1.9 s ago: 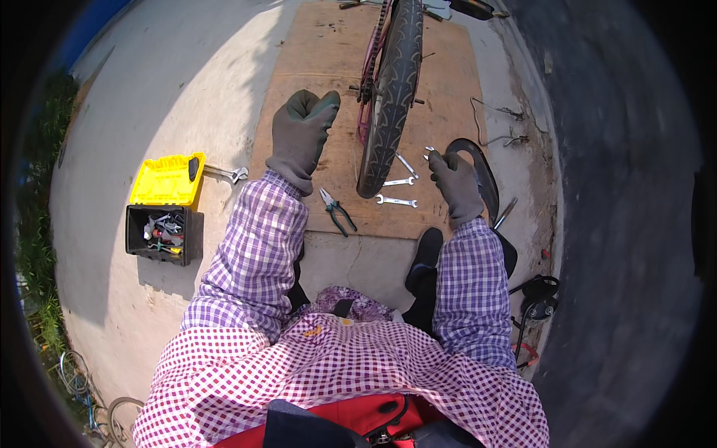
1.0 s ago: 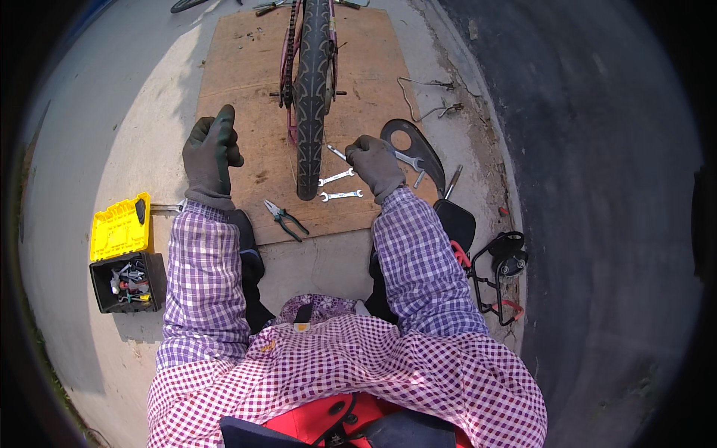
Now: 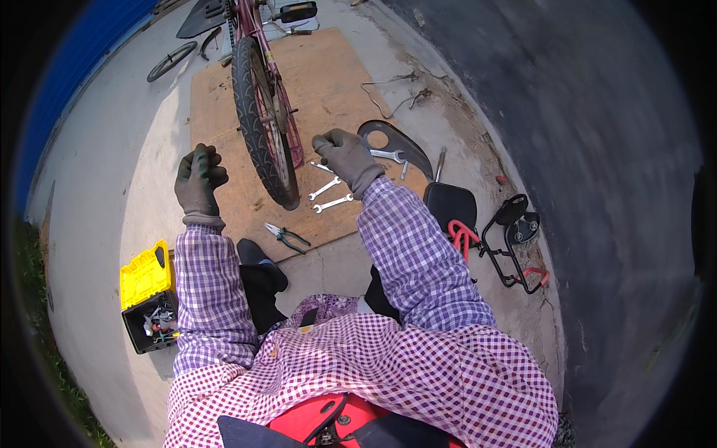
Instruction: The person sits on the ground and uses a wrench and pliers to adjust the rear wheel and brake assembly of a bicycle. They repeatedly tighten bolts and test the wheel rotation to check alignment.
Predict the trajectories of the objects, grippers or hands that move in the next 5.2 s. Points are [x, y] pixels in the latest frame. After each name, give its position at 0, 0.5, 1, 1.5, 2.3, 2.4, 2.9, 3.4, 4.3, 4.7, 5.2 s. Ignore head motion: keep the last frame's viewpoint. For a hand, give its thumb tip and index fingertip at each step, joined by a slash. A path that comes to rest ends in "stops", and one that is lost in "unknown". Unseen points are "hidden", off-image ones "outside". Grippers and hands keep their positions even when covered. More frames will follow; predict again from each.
U-shaped metal bicycle kickstand: [394, 94] [394, 94] [394, 94] [394, 94] [400, 87] [400, 88] [401, 113] [407, 216] [320, 293] [305, 244] [304, 215]
left hand: [202, 146]/[210, 149] [230, 189]/[235, 188] [224, 184]/[222, 189] [218, 182]/[218, 188] [219, 187]/[220, 198] [219, 191]/[220, 200] [212, 209]/[214, 209] [283, 232]/[285, 236] [254, 237]/[268, 229] [253, 218]/[267, 217] [254, 179]/[270, 194]
right hand: [316, 141]/[322, 149] [400, 123]/[400, 125] [404, 121]/[404, 123] [404, 112]/[413, 114] [399, 95]/[396, 97] [401, 96]/[397, 99] [428, 123]/[420, 129] [461, 217]/[446, 229] [373, 299]/[364, 291] [346, 201]/[345, 211] [334, 163]/[349, 163]

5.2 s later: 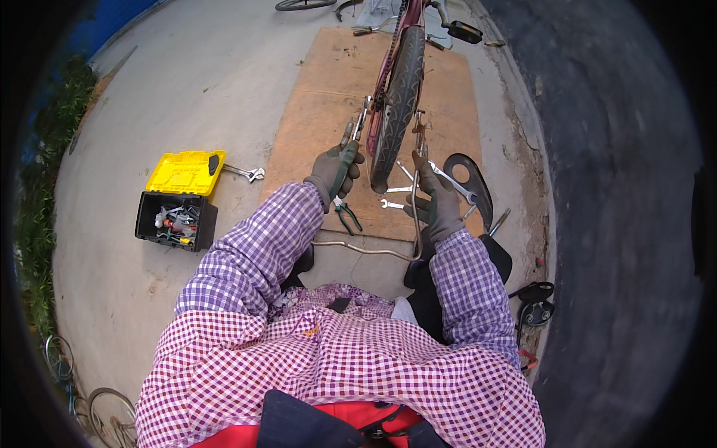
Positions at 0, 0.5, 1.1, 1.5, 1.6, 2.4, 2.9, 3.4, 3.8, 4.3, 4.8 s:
U-shaped metal bicycle kickstand: [379, 193] [373, 187] [373, 177] [378, 180] [379, 178] [393, 181] [389, 181] [386, 186] [378, 180] [375, 176] [373, 170]
left hand: [356, 142]/[359, 161] [356, 139]/[355, 150] [356, 133]/[350, 141] [363, 134]/[356, 144] [366, 134]/[359, 145] [381, 137]/[380, 144] [380, 143]/[366, 135] [379, 148]/[364, 134] [367, 132]/[359, 126] [360, 127]/[354, 122] [360, 126]/[354, 122]
right hand: [426, 167]/[430, 176] [397, 164]/[404, 169] [396, 156]/[411, 144] [401, 165]/[417, 154] [404, 166]/[420, 154] [426, 158]/[436, 156] [418, 148]/[430, 150] [410, 152]/[421, 154] [404, 152]/[414, 155] [403, 157]/[411, 156] [398, 157]/[407, 145]

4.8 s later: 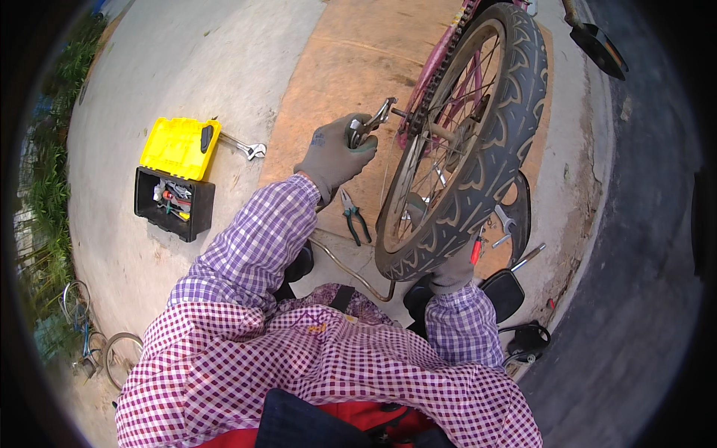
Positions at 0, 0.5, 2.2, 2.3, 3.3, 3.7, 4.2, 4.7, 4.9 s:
U-shaped metal bicycle kickstand: [381, 213] [383, 208] [387, 215] [388, 215] [413, 216] [414, 209] [430, 214] stops
left hand: [375, 142]/[369, 127] [382, 140]/[378, 127] [383, 138]/[379, 123] [383, 138]/[379, 123] [399, 168]/[385, 127] [392, 167]/[386, 128] [497, 226]/[537, 189] [508, 118]/[528, 108] [504, 102]/[522, 98]
right hand: [416, 216]/[437, 191] [424, 213]/[443, 188] [421, 202]/[444, 203] [423, 201]/[446, 203] [447, 196]/[472, 189] [448, 189]/[473, 174] [448, 180]/[470, 170] [452, 181]/[470, 173] [457, 180]/[472, 174]

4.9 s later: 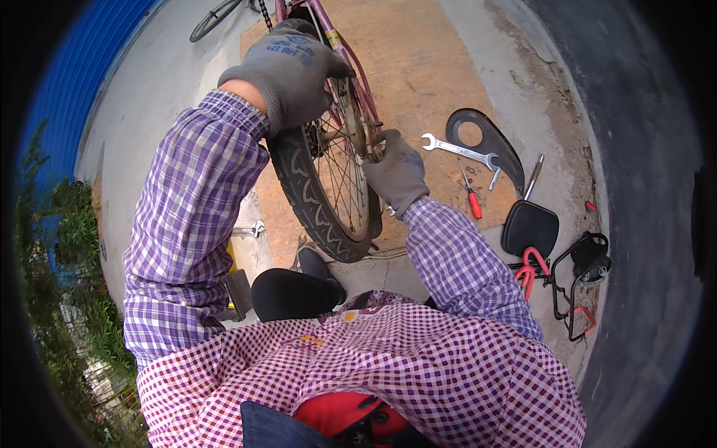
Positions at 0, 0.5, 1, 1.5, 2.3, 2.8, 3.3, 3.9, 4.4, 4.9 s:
U-shaped metal bicycle kickstand: [370, 197] [367, 200] [371, 200] [376, 206] [372, 208] [366, 203] [379, 203] [385, 203] [389, 199] [378, 197]
left hand: [314, 87]/[336, 68] [310, 85]/[335, 67] [310, 87]/[333, 70] [320, 85]/[342, 68] [347, 53]/[354, 26] [311, 174]/[304, 164] [325, 179]/[335, 176] [341, 197]/[334, 179] [345, 190]/[338, 175] [327, 174]/[325, 166]
right hand: [368, 158]/[383, 144] [376, 156]/[390, 144] [378, 155]/[395, 144] [384, 157]/[402, 147] [378, 166]/[388, 147] [380, 162]/[390, 146] [399, 144]/[404, 138] [408, 147]/[411, 140] [406, 152]/[411, 137] [390, 152]/[401, 129]

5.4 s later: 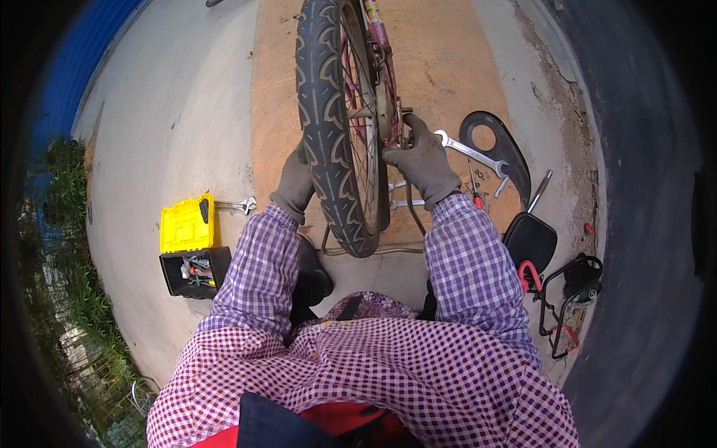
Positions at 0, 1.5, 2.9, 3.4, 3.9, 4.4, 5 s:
U-shaped metal bicycle kickstand: [367, 190] [365, 188] [372, 187] [388, 185] [388, 182] [365, 184] [362, 176]
left hand: [329, 156]/[324, 134] [322, 158]/[319, 156] [346, 148]/[329, 126] [349, 147]/[335, 126] [345, 147]/[335, 129] [337, 147]/[327, 133] [311, 141]/[316, 135]
right hand: [392, 153]/[408, 122] [390, 154]/[391, 135] [396, 150]/[397, 128] [421, 143]/[418, 127] [431, 152]/[426, 132] [388, 149]/[399, 120] [402, 129]/[423, 108]

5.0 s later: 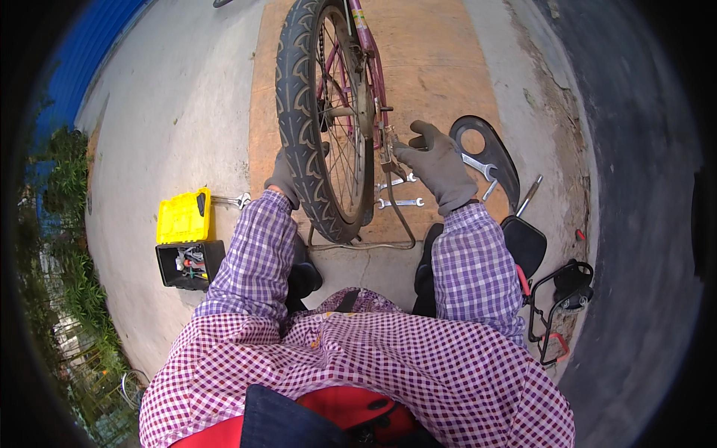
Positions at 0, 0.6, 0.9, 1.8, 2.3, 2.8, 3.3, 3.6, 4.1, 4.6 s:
U-shaped metal bicycle kickstand: [358, 188] [351, 255] stops
left hand: [310, 151]/[315, 144] [270, 223]/[264, 222] [240, 271]/[237, 285] [233, 279]/[231, 291] [260, 206]/[253, 230] [250, 207]/[247, 228] [241, 219]/[238, 237] [253, 223]/[247, 243] [280, 216]/[267, 241] [293, 218]/[277, 239]
right hand: [399, 151]/[420, 127] [478, 176]/[476, 184] [482, 183]/[481, 188] [510, 201]/[507, 196] [509, 211]/[508, 204] [496, 217]/[494, 210] [541, 222]/[538, 217] [536, 222]/[530, 214] [526, 218]/[515, 215] [538, 236]/[524, 227]

